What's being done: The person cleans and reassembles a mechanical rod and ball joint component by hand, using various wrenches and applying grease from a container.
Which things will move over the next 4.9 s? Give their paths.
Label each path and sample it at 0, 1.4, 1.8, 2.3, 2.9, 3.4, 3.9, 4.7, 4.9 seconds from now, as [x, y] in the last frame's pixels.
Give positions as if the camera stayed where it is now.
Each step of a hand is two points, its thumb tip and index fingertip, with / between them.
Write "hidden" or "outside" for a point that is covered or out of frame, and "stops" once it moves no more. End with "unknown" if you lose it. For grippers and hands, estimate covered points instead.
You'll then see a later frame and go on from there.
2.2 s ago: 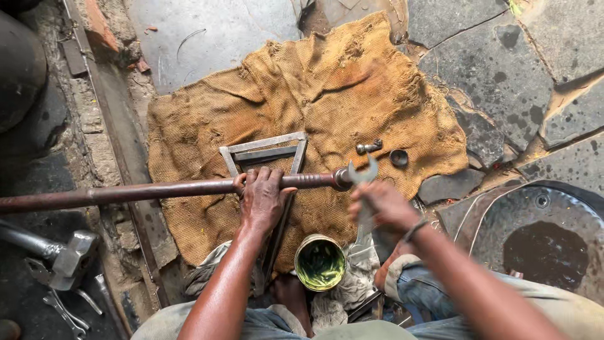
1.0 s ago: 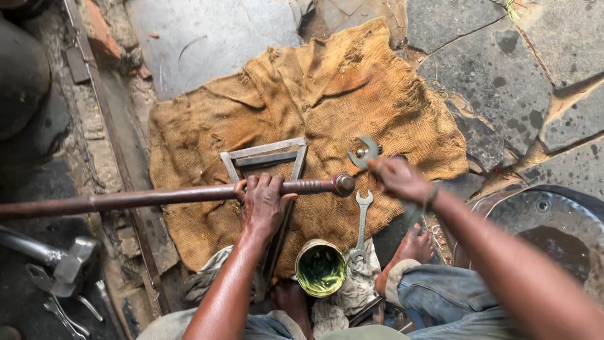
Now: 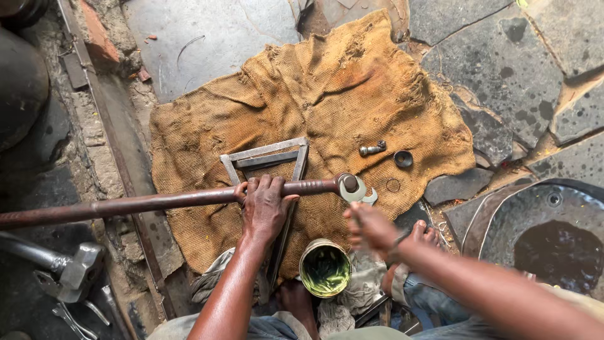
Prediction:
large double open-ended wrench: [364, 229] [301, 184] [385, 220] [376, 224] [332, 230] [403, 197] [358, 234] stops
right hand: [352, 203]/[345, 218] [335, 182]/[325, 181] [360, 201]/[359, 204] [366, 194]/[360, 197] [345, 198]/[337, 201] [382, 181]/[384, 183] [352, 181]/[363, 178] [346, 195]/[355, 165] [346, 195]/[346, 173]

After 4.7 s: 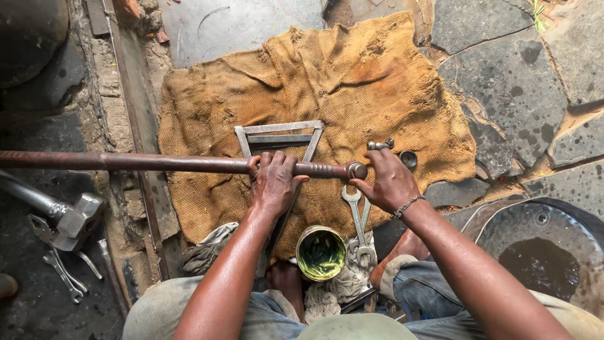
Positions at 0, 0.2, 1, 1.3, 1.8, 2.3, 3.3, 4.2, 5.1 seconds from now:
right hand: [355, 183]/[368, 156] [355, 183]/[358, 162] [365, 184]/[358, 155] [352, 180]/[355, 162] [365, 185]/[357, 154] [351, 180]/[368, 149] [353, 183]/[356, 163] [352, 183]/[364, 152] [352, 180]/[366, 168]

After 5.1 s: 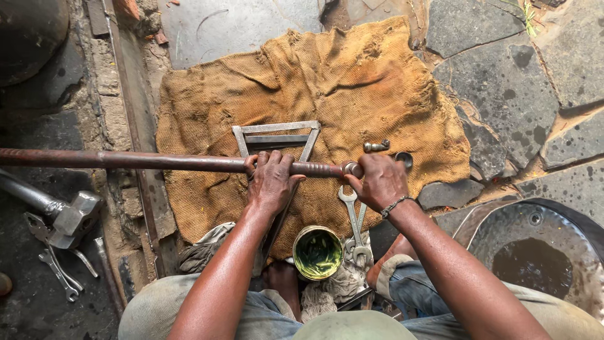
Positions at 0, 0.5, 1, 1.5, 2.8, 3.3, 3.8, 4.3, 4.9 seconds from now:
threaded metal ball joint plug: [353, 170] [353, 172] [354, 172] [354, 172] [355, 172] [352, 171] [353, 172] [354, 172] [374, 172]
right hand: [349, 181]/[362, 170] [350, 180]/[352, 164] [358, 182]/[349, 166] [348, 186]/[356, 157] [356, 183]/[357, 161] [349, 184]/[357, 169] [352, 185]/[351, 165] [362, 184]/[351, 167] [375, 176]/[375, 168]

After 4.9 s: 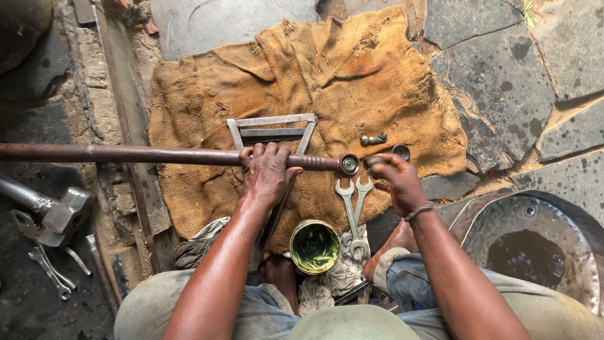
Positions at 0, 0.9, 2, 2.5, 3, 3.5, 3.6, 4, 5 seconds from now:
long reddish-brown tie rod: [174, 156] [188, 155] [203, 154] [198, 157] [189, 159] stops
threaded metal ball joint plug: [372, 163] [382, 176] [367, 169] stops
small off-white rag strip: hidden hidden hidden hidden hidden [384, 198] [379, 177] [361, 164] [372, 179]
left hand: [302, 171]/[288, 157] [303, 171]/[291, 153] [303, 174]/[291, 156] [303, 172]/[291, 156] [304, 171]/[291, 155] [305, 173]/[292, 155] [306, 171]/[292, 151] [306, 169]/[292, 152] [308, 171]/[294, 145]
right hand: [373, 168]/[372, 160] [396, 169]/[381, 173] [365, 205]/[370, 213] [369, 236]/[371, 230] [367, 234]/[370, 235] [386, 181]/[385, 183] [377, 164]/[374, 164] [363, 160]/[361, 156] [370, 160]/[371, 161]

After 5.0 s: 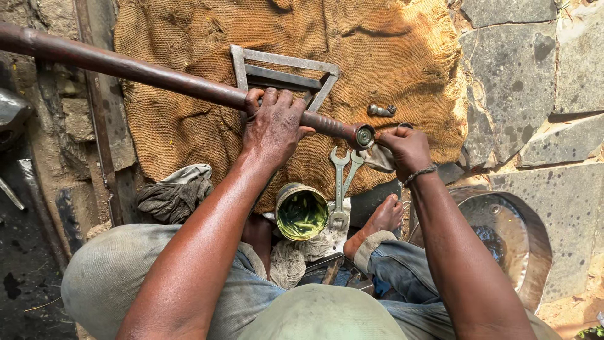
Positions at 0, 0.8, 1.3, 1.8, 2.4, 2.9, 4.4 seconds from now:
long reddish-brown tie rod: [170, 78] [183, 76] [204, 80] [189, 80] [182, 77] [174, 74] [159, 51]
small off-white rag strip: [379, 158] [369, 177] [335, 192] [358, 208] [406, 190] stops
left hand: [314, 132]/[306, 97] [313, 129]/[304, 108] [314, 129]/[305, 105] [312, 129]/[301, 107] [310, 131]/[302, 104] [308, 133]/[299, 106] [318, 120]/[312, 85]
right hand: [378, 135]/[379, 136] [368, 161]/[367, 158] [326, 186]/[330, 188] [373, 198]/[373, 197] [331, 197]/[344, 188] [322, 204]/[325, 197] [356, 193]/[372, 174]

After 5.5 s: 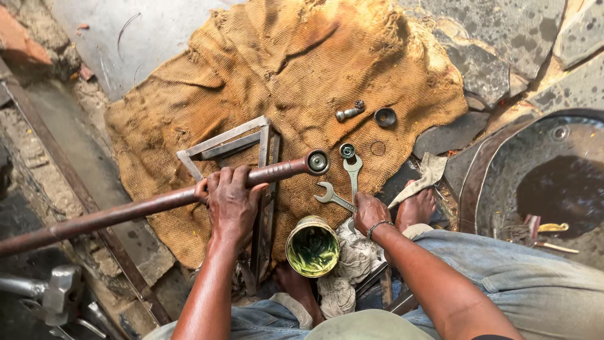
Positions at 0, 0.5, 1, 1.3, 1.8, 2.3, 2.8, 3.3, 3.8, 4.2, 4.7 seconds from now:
large double open-ended wrench: [348, 207] [347, 206] [346, 206] [350, 206] [355, 207] [354, 210] [359, 213] stops
long reddish-brown tie rod: [151, 207] [154, 209] [173, 208] [167, 210] [150, 214] [147, 211] [155, 210] [157, 209] [150, 213] [145, 212] [154, 208]
threaded metal ball joint plug: [347, 151] [347, 151] [347, 151] [347, 151] [347, 151] [347, 151] [353, 153] [357, 150] [368, 167] [370, 194] [353, 197]
right hand: [359, 212]/[359, 204] [353, 206]/[354, 205] [353, 207]/[352, 204] [360, 206]/[356, 199] [365, 213]/[363, 205] [362, 203]/[363, 203] [365, 168]/[366, 149] [358, 159]/[359, 143] [384, 155]/[384, 138] [408, 162]/[384, 162] [393, 169]/[371, 169]

